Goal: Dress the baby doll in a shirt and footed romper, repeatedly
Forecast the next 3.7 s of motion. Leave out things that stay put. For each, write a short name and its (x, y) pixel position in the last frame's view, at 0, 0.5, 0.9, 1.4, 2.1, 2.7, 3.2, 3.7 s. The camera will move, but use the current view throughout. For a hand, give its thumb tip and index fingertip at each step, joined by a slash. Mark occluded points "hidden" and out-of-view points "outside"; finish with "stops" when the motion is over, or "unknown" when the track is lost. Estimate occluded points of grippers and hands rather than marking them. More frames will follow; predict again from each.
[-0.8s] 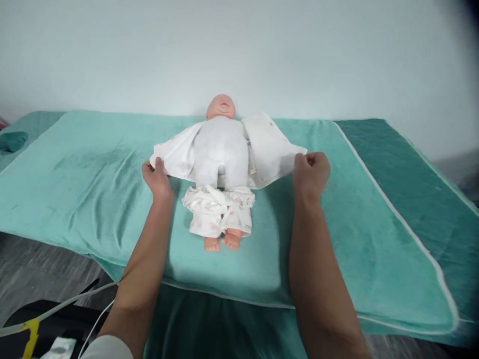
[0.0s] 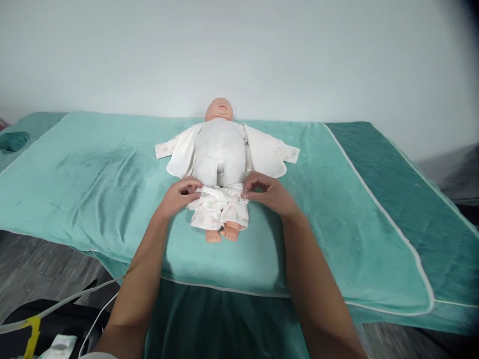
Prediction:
white patterned baby pants: (219, 206) (219, 205) (218, 199) (219, 190) (216, 186) (219, 186) (220, 189) (223, 186)
left hand: (203, 194)/(202, 190) (199, 185)/(198, 186) (192, 172)/(192, 172) (188, 172)/(186, 172) (193, 147)/(186, 149) (190, 145)/(191, 157) (198, 173)/(200, 160) (201, 172)/(206, 157)
right hand: (241, 195)/(247, 190) (244, 192)/(249, 192) (240, 192)/(246, 195) (244, 154)/(248, 160) (238, 158)/(241, 161) (237, 151)/(240, 158) (235, 175)/(232, 176) (234, 166)/(235, 170)

